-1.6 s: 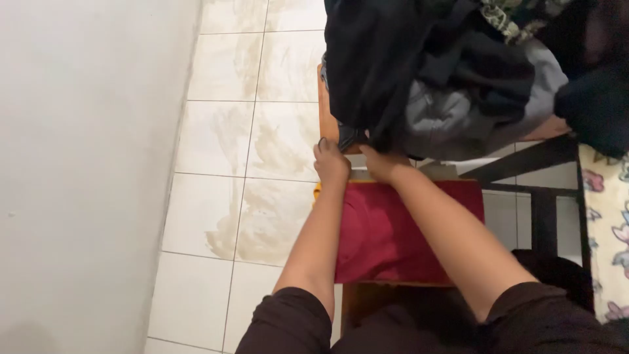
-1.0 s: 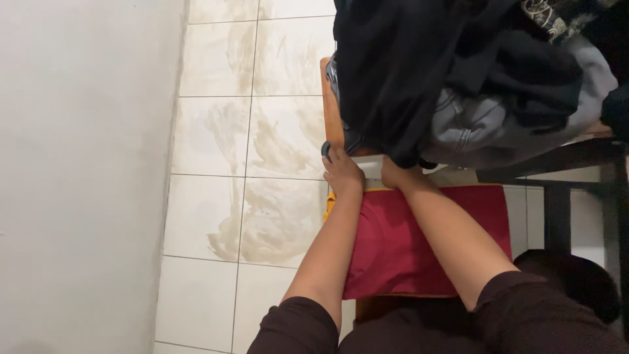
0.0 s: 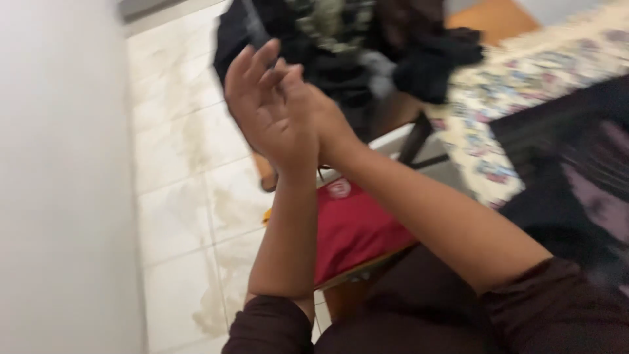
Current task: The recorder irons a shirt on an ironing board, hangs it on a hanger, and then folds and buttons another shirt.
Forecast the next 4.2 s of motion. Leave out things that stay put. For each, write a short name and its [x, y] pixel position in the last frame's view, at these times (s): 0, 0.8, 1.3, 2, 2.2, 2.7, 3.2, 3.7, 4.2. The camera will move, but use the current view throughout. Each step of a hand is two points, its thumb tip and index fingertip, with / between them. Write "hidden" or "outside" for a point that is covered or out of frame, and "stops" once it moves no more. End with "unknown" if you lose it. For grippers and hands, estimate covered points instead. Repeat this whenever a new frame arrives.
dark grey plastic hanger: [258, 34] outside outside outside outside outside stops
black shirt with purple batik pattern: [585, 197] outside outside outside outside outside outside outside outside
left hand: [284, 79]/[237, 62] outside outside outside outside outside outside outside outside
right hand: [286, 117]/[279, 81] outside outside outside outside outside outside outside outside

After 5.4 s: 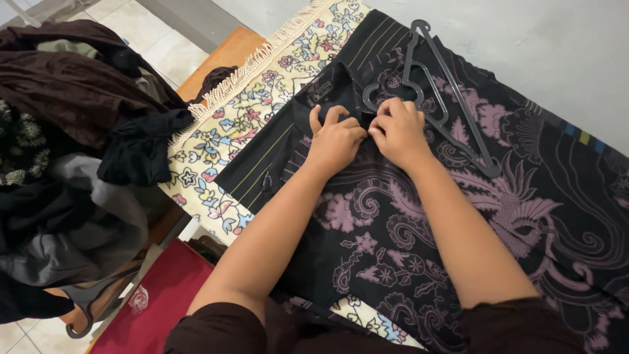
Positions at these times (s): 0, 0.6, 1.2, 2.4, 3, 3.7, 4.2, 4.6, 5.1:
dark grey plastic hanger: [442, 94] [442, 94] [445, 91] [330, 58] [343, 95] [400, 73] [366, 80] [332, 95] [328, 92]
black shirt with purple batik pattern: [454, 199] [451, 200] [452, 196] [436, 207] [436, 212] [436, 192] [431, 198] [435, 202] [441, 197]
left hand: [360, 139]/[363, 137] [359, 138]/[361, 137] [356, 139]/[354, 135] [318, 135]/[323, 106] [322, 142]/[335, 111] [317, 142]/[343, 109] [325, 99]/[331, 79] [330, 127]/[307, 93] [363, 140]/[360, 125]
right hand: [372, 133]/[375, 130] [373, 133]/[379, 133] [405, 106]/[415, 102] [369, 45]/[360, 46] [358, 61]/[361, 59] [417, 36]/[432, 41] [365, 68]/[377, 70] [387, 72]/[410, 38] [371, 140]/[376, 123]

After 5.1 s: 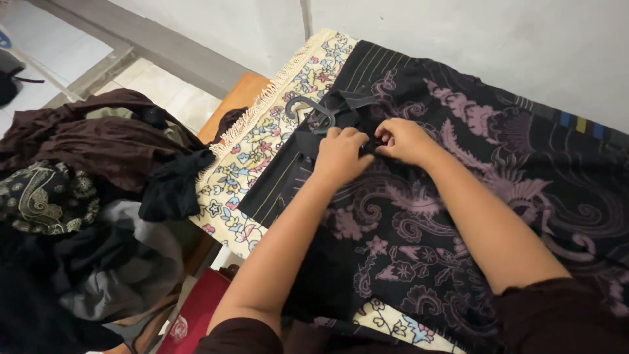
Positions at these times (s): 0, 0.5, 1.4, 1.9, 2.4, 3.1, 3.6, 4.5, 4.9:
right hand: [378, 152]/[380, 136] [384, 134]/[384, 132] [386, 134]/[383, 128] [372, 137]/[377, 133] [378, 133]/[381, 129] [373, 138]/[376, 135] [372, 139]/[373, 135] [368, 147]/[370, 139] [373, 140]/[373, 135]

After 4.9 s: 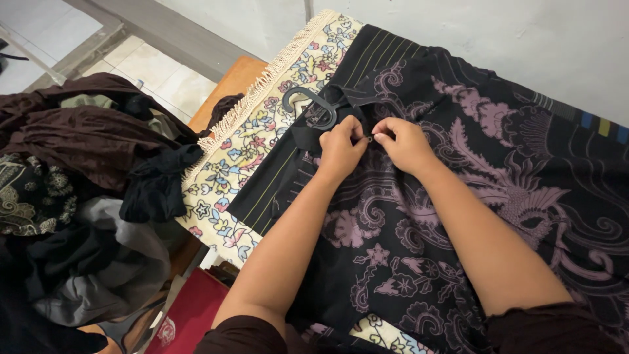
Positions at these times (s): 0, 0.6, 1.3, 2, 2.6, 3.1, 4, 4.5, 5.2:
left hand: [366, 140]/[356, 135] [367, 140]/[359, 136] [370, 139]/[369, 132] [369, 142]/[363, 132] [370, 140]/[364, 131] [369, 141]/[375, 119] [363, 136]/[364, 128] stops

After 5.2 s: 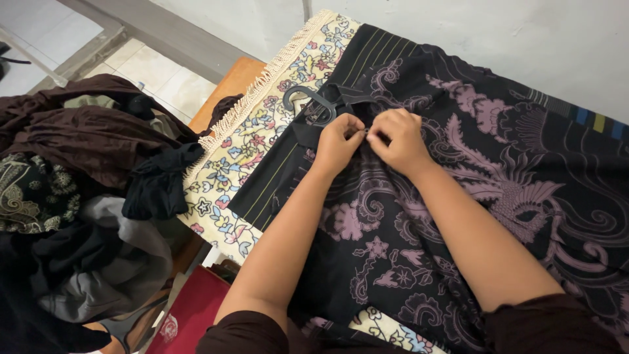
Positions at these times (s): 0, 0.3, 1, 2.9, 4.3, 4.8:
dark grey plastic hanger: [327, 107] [327, 107] [316, 114] hidden hidden outside
black shirt with purple batik pattern: [455, 194] [455, 193] [420, 184] hidden hidden [225, 155]
left hand: [363, 132]/[361, 129] [365, 136]/[363, 127] [317, 157]/[311, 143] [320, 163]/[315, 136] [96, 171]/[70, 164] [80, 193]/[62, 183]
right hand: [369, 141]/[372, 138] [372, 129]/[376, 125] [335, 116]/[316, 86] unknown

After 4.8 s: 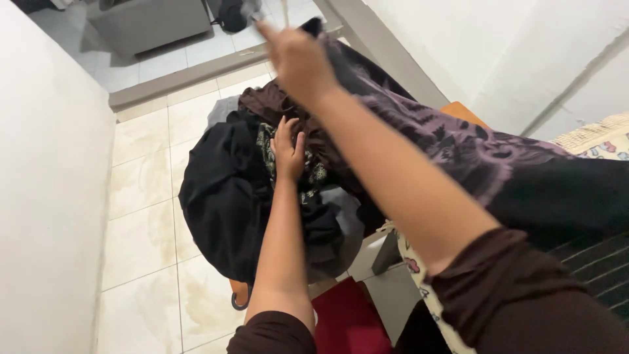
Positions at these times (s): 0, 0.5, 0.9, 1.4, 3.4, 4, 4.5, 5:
dark grey plastic hanger: [270, 25] [292, 120] [292, 120] [292, 120] [292, 120] [292, 120] [292, 120] hidden
black shirt with purple batik pattern: [462, 157] [391, 161] [400, 162] [382, 130] [378, 167] [378, 167] [378, 167] hidden
black and green paisley garment: [290, 162] [290, 162] [290, 162] [290, 162] [274, 138] [300, 213] [250, 187] [490, 161]
left hand: [302, 135]/[294, 122] [305, 149]/[283, 123] [308, 150]/[281, 122] [300, 143]/[278, 118] [247, 68]/[265, 67] [292, 166]/[280, 172] [194, 145]/[190, 140] [481, 107]/[461, 44]
right hand: [272, 54]/[259, 28] [443, 212]/[447, 158] [508, 307]/[496, 283] [513, 81]/[509, 71] [334, 152]/[337, 118] [305, 232]/[292, 216] [295, 188]/[308, 135] [384, 148]/[407, 105]

